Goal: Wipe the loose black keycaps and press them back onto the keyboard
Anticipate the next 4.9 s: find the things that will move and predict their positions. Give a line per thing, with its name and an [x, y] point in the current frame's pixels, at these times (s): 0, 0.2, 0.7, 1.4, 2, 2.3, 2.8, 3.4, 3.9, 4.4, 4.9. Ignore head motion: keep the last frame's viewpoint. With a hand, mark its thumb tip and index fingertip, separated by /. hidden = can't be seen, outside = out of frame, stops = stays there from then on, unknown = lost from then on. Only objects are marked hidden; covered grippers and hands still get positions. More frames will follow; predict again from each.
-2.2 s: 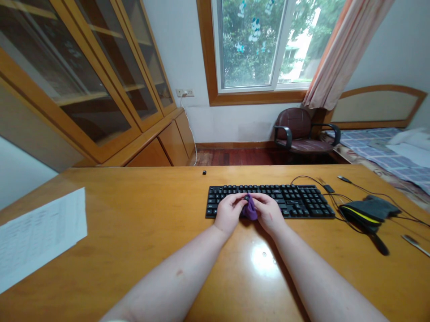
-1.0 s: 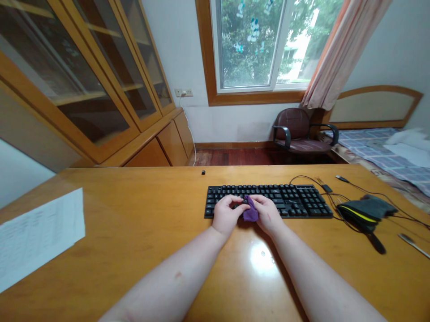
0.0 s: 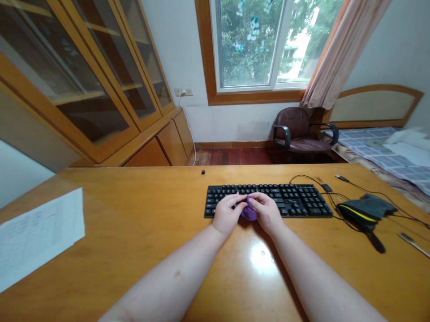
black keycap: [245, 197] [245, 197] [222, 180] [219, 186] [219, 186] hidden hidden hidden hidden hidden hidden
black keycap: [203, 172] [203, 172] [203, 172] [203, 172] [203, 172] [203, 172] [203, 172] [221, 185] [238, 198] [240, 200] [242, 202]
left hand: [245, 203]/[247, 197] [244, 201]/[246, 193] [226, 182]/[226, 177] [219, 185]/[221, 182] [219, 186]/[221, 185] [220, 186]/[220, 183] [217, 186]/[217, 179] [205, 173]/[206, 169] [239, 201]/[234, 188] [246, 208]/[246, 204] [242, 204]/[239, 202]

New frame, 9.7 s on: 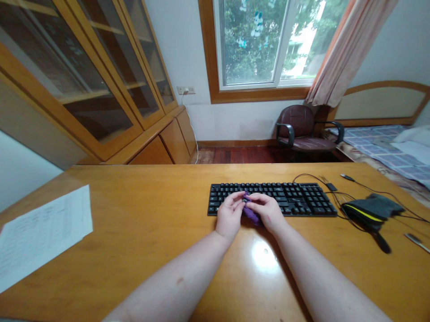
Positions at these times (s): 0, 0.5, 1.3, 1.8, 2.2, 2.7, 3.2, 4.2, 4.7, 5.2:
purple cloth: [251, 212] [250, 211] [252, 209] [253, 208] [257, 205] [254, 212] [253, 210] [259, 209] stops
black keycap: [245, 200] hidden hidden hidden [251, 200] [242, 199] [243, 196] [213, 183] hidden hidden
left hand: [244, 203]/[243, 193] [244, 203]/[243, 191] [245, 207]/[245, 200] [246, 206]/[245, 201] [248, 204]/[249, 195] [246, 202]/[245, 193] [243, 201]/[244, 189] [214, 185]/[215, 180] stops
right hand: [247, 204]/[247, 199] [248, 202]/[246, 198] [248, 201]/[247, 199] [250, 198]/[248, 197] [258, 196]/[257, 194] [252, 203]/[246, 200] [253, 202]/[246, 197] [259, 198]/[253, 197] stops

